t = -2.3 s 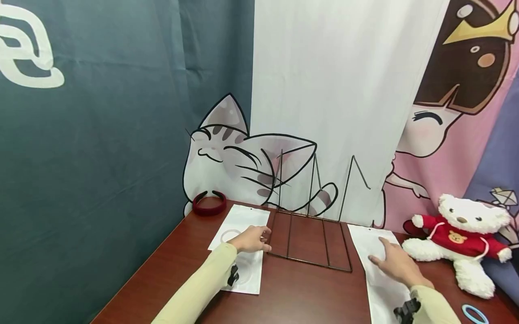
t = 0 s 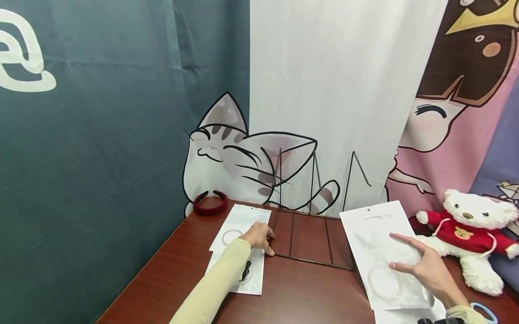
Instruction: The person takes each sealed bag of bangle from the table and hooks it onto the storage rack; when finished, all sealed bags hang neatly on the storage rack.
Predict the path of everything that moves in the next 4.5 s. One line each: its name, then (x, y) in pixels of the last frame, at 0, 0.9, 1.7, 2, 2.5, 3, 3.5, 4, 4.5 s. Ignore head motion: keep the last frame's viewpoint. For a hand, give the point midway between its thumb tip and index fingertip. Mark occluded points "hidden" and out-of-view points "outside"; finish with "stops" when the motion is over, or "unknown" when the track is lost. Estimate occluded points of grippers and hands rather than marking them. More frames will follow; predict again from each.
white sealed bag with bangle: (385, 256) (380, 242) (378, 233) (375, 226) (368, 211) (363, 199) (362, 195) (360, 195) (356, 191)
right hand: (391, 251) (392, 242) (390, 230) (386, 223) (377, 207) (369, 195) (367, 191) (370, 194) (370, 199)

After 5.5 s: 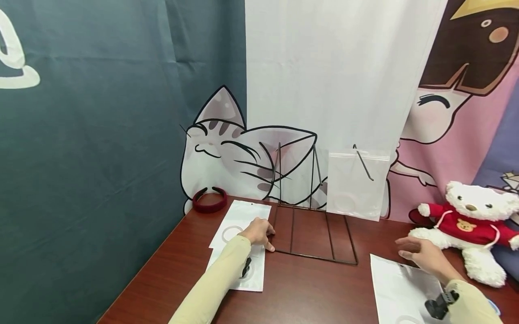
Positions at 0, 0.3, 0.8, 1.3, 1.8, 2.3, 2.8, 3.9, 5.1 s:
white sealed bag with bangle: (406, 295) (406, 295) (408, 294) (412, 293) (412, 290) (409, 288) (406, 285) (378, 231) (365, 210)
right hand: (399, 250) (415, 270) (420, 273) (418, 264) (419, 263) (418, 256) (418, 245) (393, 198) (380, 177)

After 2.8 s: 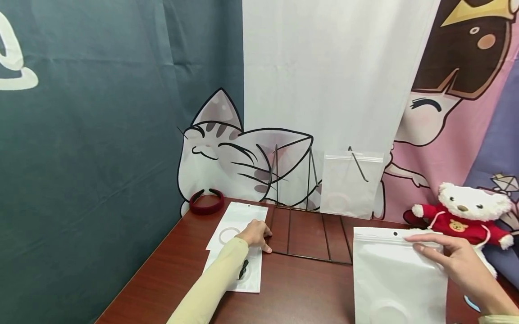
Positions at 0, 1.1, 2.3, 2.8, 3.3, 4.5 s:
white sealed bag with bangle: (400, 282) (372, 229) (360, 210) (358, 200) (355, 195) (355, 195)
right hand: (412, 244) (388, 198) (374, 178) (371, 171) (367, 169) (348, 247)

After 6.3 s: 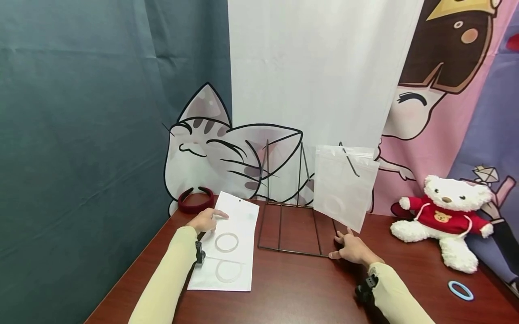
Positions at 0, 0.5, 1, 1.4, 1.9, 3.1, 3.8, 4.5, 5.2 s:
white sealed bag with pink bangle: (232, 227) (235, 222) (239, 220) (250, 224) (277, 229) (301, 220) (300, 218) (301, 213) (302, 207)
left hand: (218, 224) (223, 217) (224, 217) (233, 221) (256, 228) (282, 220) (283, 217) (284, 213) (286, 207)

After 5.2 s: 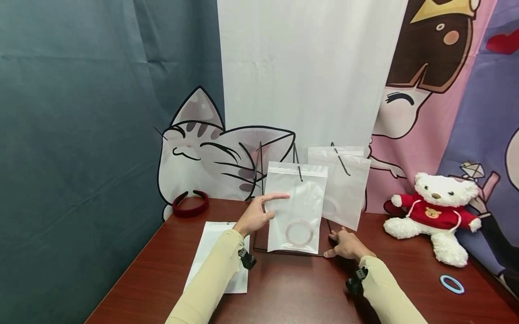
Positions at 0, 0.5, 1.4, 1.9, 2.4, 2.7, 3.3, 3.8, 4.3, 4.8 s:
white sealed bag with pink bangle: (296, 207) (295, 202) (295, 191) (294, 188) (292, 184) stops
white sealed bag with bangle: (208, 246) (208, 246) (208, 246) (208, 246) (208, 246) (208, 246) (208, 246) (220, 255) (220, 253) (221, 249)
left hand: (280, 207) (281, 202) (281, 190) (282, 188) (283, 191) (271, 200) (225, 221) (209, 231) (209, 236) (214, 226)

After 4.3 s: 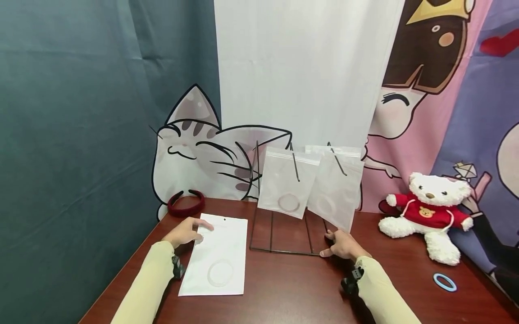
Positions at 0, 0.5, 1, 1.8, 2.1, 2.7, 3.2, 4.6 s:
white sealed bag with bangle: (217, 254) (218, 250) (226, 247) (246, 221) (247, 217) (248, 213) (253, 203) (257, 183)
left hand: (205, 236) (210, 226) (217, 217) (235, 199) (236, 195) (238, 189) (242, 178) (245, 160)

